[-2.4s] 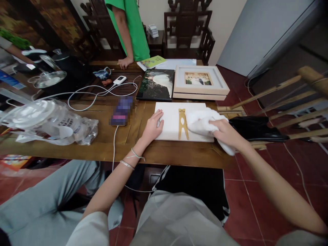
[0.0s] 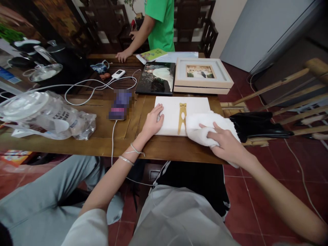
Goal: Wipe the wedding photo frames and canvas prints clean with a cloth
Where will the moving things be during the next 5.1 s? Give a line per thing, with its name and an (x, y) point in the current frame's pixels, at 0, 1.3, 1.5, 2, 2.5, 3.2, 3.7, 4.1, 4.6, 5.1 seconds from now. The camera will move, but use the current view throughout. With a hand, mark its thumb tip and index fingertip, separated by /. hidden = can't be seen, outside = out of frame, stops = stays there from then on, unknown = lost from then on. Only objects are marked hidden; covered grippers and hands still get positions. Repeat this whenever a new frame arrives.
white cloth: (208, 130) (200, 106) (203, 108) (205, 117) (187, 124) (173, 112) (178, 104) (184, 102) (209, 130) (203, 103)
left hand: (162, 115)/(166, 108) (162, 115)/(165, 108) (162, 115)/(165, 108) (162, 115)/(166, 108) (162, 115)/(166, 108) (150, 104)/(157, 97) (163, 113)/(166, 108) stops
right hand: (213, 145)/(206, 144) (203, 114)/(198, 115) (202, 121)/(194, 118) (208, 123)/(206, 124) (181, 145)/(168, 141) (170, 132)/(159, 131) (177, 108)/(169, 108) (185, 98)/(181, 101) (218, 144)/(217, 147) (204, 109)/(205, 110)

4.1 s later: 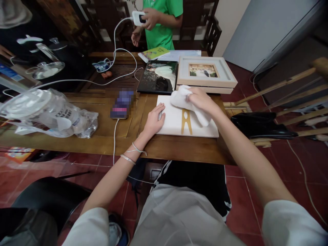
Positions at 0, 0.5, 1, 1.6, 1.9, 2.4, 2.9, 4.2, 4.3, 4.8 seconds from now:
white cloth: (187, 101) (212, 130) (206, 102) (211, 122) (205, 102) (211, 131) (206, 102) (211, 129) (210, 125) (207, 109)
right hand: (188, 98)/(184, 100) (221, 145)/(220, 147) (207, 108)/(208, 109) (221, 133)/(224, 135) (208, 106)/(210, 108) (223, 145)/(223, 148) (207, 107)/(208, 109) (218, 144)/(220, 145) (217, 137)/(220, 139) (206, 119)/(202, 119)

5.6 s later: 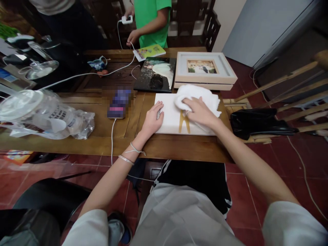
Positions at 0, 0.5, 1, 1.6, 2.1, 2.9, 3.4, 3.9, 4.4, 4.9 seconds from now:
white cloth: (196, 100) (188, 116) (175, 122) (167, 96) (204, 102) (203, 98) (212, 129) (206, 102) (209, 119) (208, 115)
left hand: (162, 113)/(166, 106) (162, 113)/(166, 106) (150, 102)/(157, 93) (162, 112)/(167, 107) stops
right hand: (189, 112)/(180, 107) (190, 133)/(175, 129) (171, 141)/(159, 144) (163, 98)/(157, 98) (207, 107)/(199, 106) (204, 102)/(197, 100) (218, 138)/(204, 133) (206, 113)/(198, 111) (216, 124)/(209, 125) (208, 134)/(195, 129)

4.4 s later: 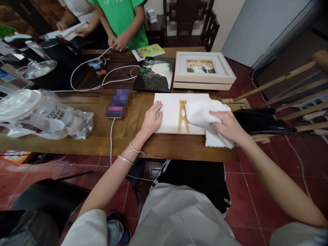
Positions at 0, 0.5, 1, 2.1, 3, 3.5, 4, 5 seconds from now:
white cloth: (208, 118) (207, 114) (206, 109) (202, 102) (194, 104) (188, 124) (170, 109) (202, 102)
left hand: (160, 112)/(165, 105) (160, 112)/(165, 106) (160, 112)/(165, 106) (160, 112)/(165, 106) (160, 109)/(164, 104) (163, 107)/(166, 104) (141, 102)/(153, 93) (161, 113)/(165, 107)
right hand: (215, 123)/(208, 124) (207, 133)/(194, 129) (206, 116)/(196, 113) (203, 109)/(197, 108) (183, 115)/(174, 107) (194, 141)/(180, 140) (167, 125)/(157, 123) (203, 97)/(196, 100)

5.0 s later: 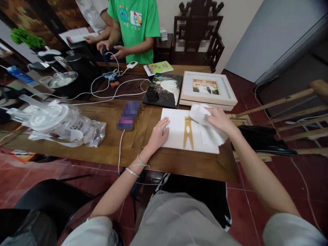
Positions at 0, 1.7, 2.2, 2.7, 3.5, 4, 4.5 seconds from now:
white cloth: (206, 122) (210, 148) hidden hidden (218, 140) (215, 148) (215, 148)
white-backed wedding portrait print: (189, 131) (182, 133) (190, 147) (199, 161) (165, 147) (157, 143) (152, 134)
left hand: (167, 128)/(172, 122) (156, 124)/(150, 114) (168, 152)/(165, 138) (177, 172)/(171, 163) (149, 168)/(145, 157) (144, 163)/(137, 152) (146, 153)/(141, 146)
right hand: (207, 118)/(201, 119) (211, 163)/(212, 168) unknown

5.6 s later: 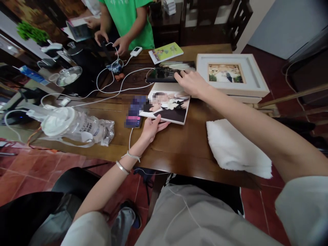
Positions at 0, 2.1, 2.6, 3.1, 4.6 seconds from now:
white cloth: (237, 148) (240, 140) (327, 189) (247, 166) (234, 134)
white-backed wedding portrait print: (167, 104) (179, 90) stops
dark wedding photo print: (172, 72) (166, 163) (183, 162) (200, 161) (204, 154)
left hand: (160, 115)/(162, 116) (132, 179)/(132, 168) unknown
right hand: (175, 85)/(175, 75) (243, 160)/(240, 157) (308, 198)/outside (253, 193)/(237, 193) (238, 158)/(221, 147)

